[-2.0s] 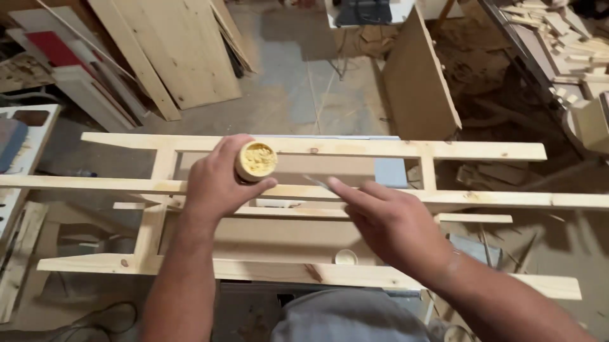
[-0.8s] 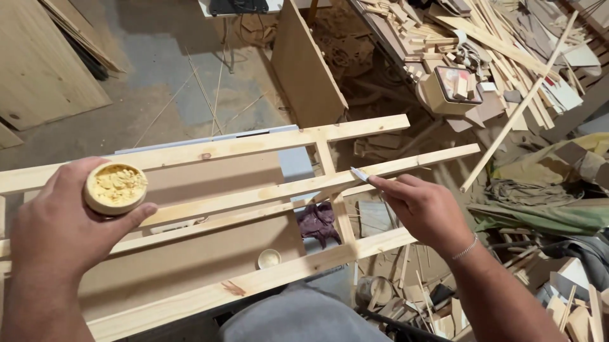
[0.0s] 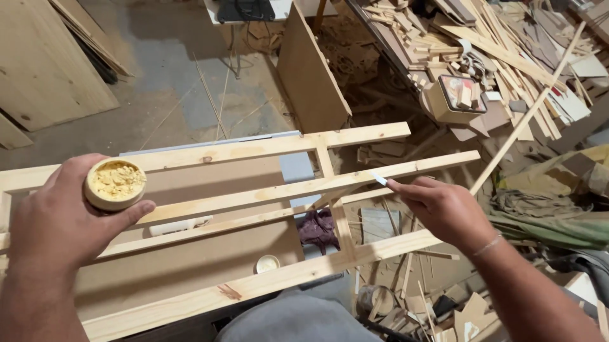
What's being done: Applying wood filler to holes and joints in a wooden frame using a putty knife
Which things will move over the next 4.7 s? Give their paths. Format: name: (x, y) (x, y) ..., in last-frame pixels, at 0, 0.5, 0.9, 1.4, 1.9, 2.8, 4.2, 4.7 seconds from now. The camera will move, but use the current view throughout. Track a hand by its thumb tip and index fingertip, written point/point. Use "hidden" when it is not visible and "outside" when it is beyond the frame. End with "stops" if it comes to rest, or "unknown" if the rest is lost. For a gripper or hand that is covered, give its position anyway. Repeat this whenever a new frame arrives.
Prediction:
open jar of yellow wood filler: (114, 184) (111, 178) (114, 182) (113, 182) (102, 179) (109, 159) outside outside
small putty knife: (383, 181) (386, 177) (382, 177) (392, 176) (395, 187) (273, 249) outside outside
left hand: (150, 206)/(102, 166) (148, 202)/(100, 164) (149, 203)/(103, 163) (149, 203)/(101, 162) (140, 201)/(93, 162) (139, 183)/(85, 140) outside outside
right hand: (401, 200)/(389, 183) (405, 193)/(390, 177) (403, 192)/(386, 175) (411, 193)/(397, 176) (401, 221)/(396, 194) (276, 268)/(268, 235) outside outside

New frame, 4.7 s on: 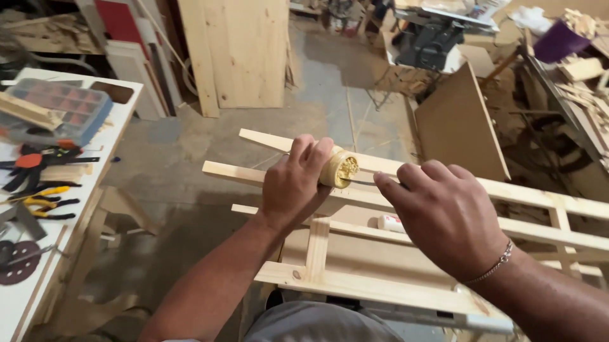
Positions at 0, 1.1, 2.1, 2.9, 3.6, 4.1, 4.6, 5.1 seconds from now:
open jar of yellow wood filler: (340, 169) (313, 150) stops
small putty knife: (367, 183) (354, 189) (375, 194) (359, 202) (364, 195) stops
left hand: (331, 171)/(327, 144) (311, 171)/(294, 130) stops
right hand: (400, 192)/(382, 180) (381, 200)/(362, 188) (395, 209)/(378, 189) (377, 225)/(361, 200) (385, 213)/(369, 193) (387, 211)/(366, 196) stops

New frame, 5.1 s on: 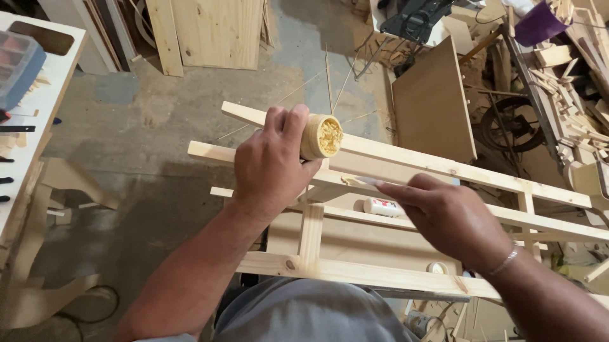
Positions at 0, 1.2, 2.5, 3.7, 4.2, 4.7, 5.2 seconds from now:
small putty knife: (373, 182) (365, 186) (361, 188) (365, 191) (357, 186) (357, 193) (355, 185)
left hand: (318, 155)/(302, 113) (318, 160)/(303, 116) (317, 168)/(304, 119) stops
right hand: (398, 202)/(377, 187) (392, 203)/(371, 188) (392, 206)/(372, 194) (395, 204)/(375, 195) (388, 200)/(366, 189) (389, 202)/(367, 195) (386, 193)/(364, 188)

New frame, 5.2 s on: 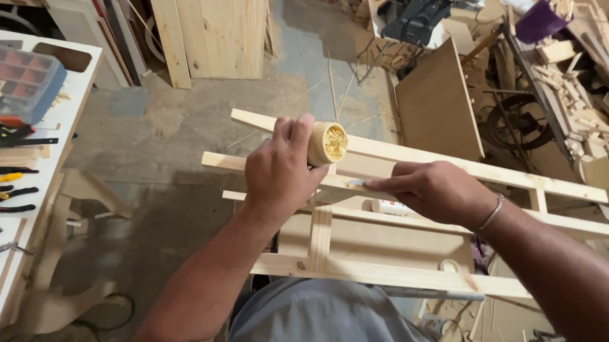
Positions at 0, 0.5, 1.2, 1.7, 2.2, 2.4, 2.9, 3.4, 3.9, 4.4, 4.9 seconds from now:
open jar of yellow wood filler: (328, 143) (327, 140) (327, 136) (327, 137) (327, 137) (327, 136) (321, 123) (315, 74) (308, 74) (299, 78) (317, 91)
small putty knife: (362, 183) (365, 182) (361, 173) (374, 182) (358, 184) (373, 187) (413, 225) (442, 253) (447, 251) (445, 236) (450, 238)
long pine wood frame: (422, 210) (422, 210) (422, 210) (422, 210) (422, 210) (422, 210) (422, 210) (432, 201) (446, 197) stops
left hand: (323, 168)/(308, 123) (326, 162)/(309, 121) (324, 162)/(308, 117) (326, 159)/(307, 119) (328, 156)/(307, 119) (329, 155)/(307, 118) (328, 142)/(307, 103) (327, 93)/(309, 57) (319, 95)/(302, 59) (310, 99)/(293, 68) (329, 120)/(310, 80)
right hand: (392, 190)/(370, 186) (397, 191)/(375, 184) (391, 182)/(371, 176) (402, 191)/(380, 183) (385, 190)/(362, 182) (403, 195)/(378, 188) (451, 246)/(464, 211) (421, 262)/(449, 236) (440, 241)/(459, 230) (441, 230)/(458, 218) (441, 230)/(458, 217)

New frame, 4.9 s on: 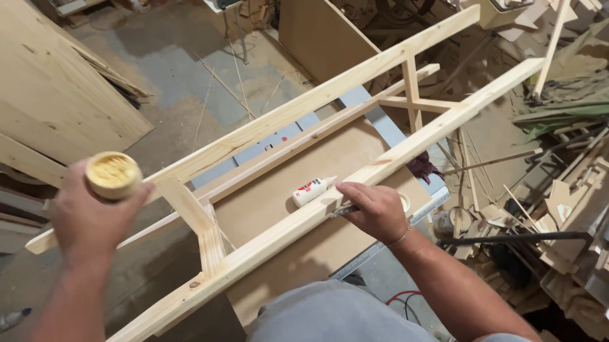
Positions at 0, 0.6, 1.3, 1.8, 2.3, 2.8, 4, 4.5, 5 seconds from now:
open jar of yellow wood filler: (112, 176) (229, 240) (241, 256) (225, 269) (242, 251) (256, 249) (350, 192) (360, 206) (384, 198)
small putty knife: (345, 210) (302, 216) (330, 78) (290, 77) (269, 235) (277, 254) (386, 187) (406, 168) (461, 141)
long pine wood frame: (317, 167) (296, 167) (302, 165) (293, 168) (285, 176) (286, 178) (332, 146) (341, 139) (344, 143)
left hand: (152, 190)/(98, 169) (243, 257)/(210, 223) (251, 270)/(218, 242) (242, 274)/(201, 253) (247, 259)/(215, 238) (260, 262)/(229, 235) (346, 207)/(330, 178) (370, 217)/(350, 189) (380, 200)/(372, 187)
right hand: (335, 205)/(338, 186) (327, 228)/(304, 212) (325, 98)/(322, 82) (299, 100)/(290, 85) (302, 235)/(276, 231) (306, 257)/(282, 251) (407, 180)/(389, 183) (421, 170)/(403, 165) (467, 150)/(463, 159)

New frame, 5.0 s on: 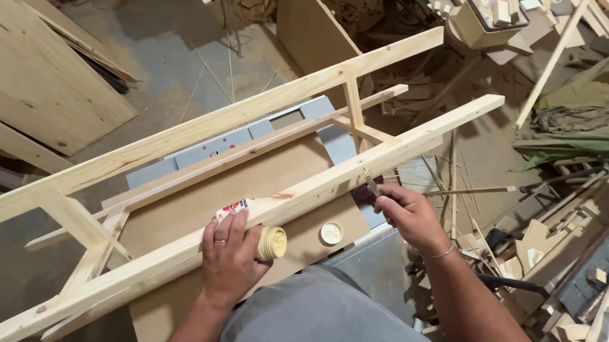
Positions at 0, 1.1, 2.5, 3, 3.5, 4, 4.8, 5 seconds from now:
open jar of yellow wood filler: (270, 243) (211, 226) (254, 189) stops
small putty knife: (373, 187) (402, 174) (379, 106) (396, 98) (391, 95) (388, 102) (380, 101) (384, 99)
long pine wood frame: (243, 175) (212, 200) (223, 179) (225, 177) (221, 176) (220, 178) stops
left hand: (266, 244)/(258, 230) (219, 245)/(201, 208) (276, 209)/(248, 171) stops
right hand: (378, 198)/(372, 208) (409, 190)/(399, 177) (402, 106)/(383, 99) (416, 103)/(399, 93) (418, 102)/(395, 91) (410, 102)/(392, 100) (393, 96)/(376, 98) (401, 92)/(386, 95)

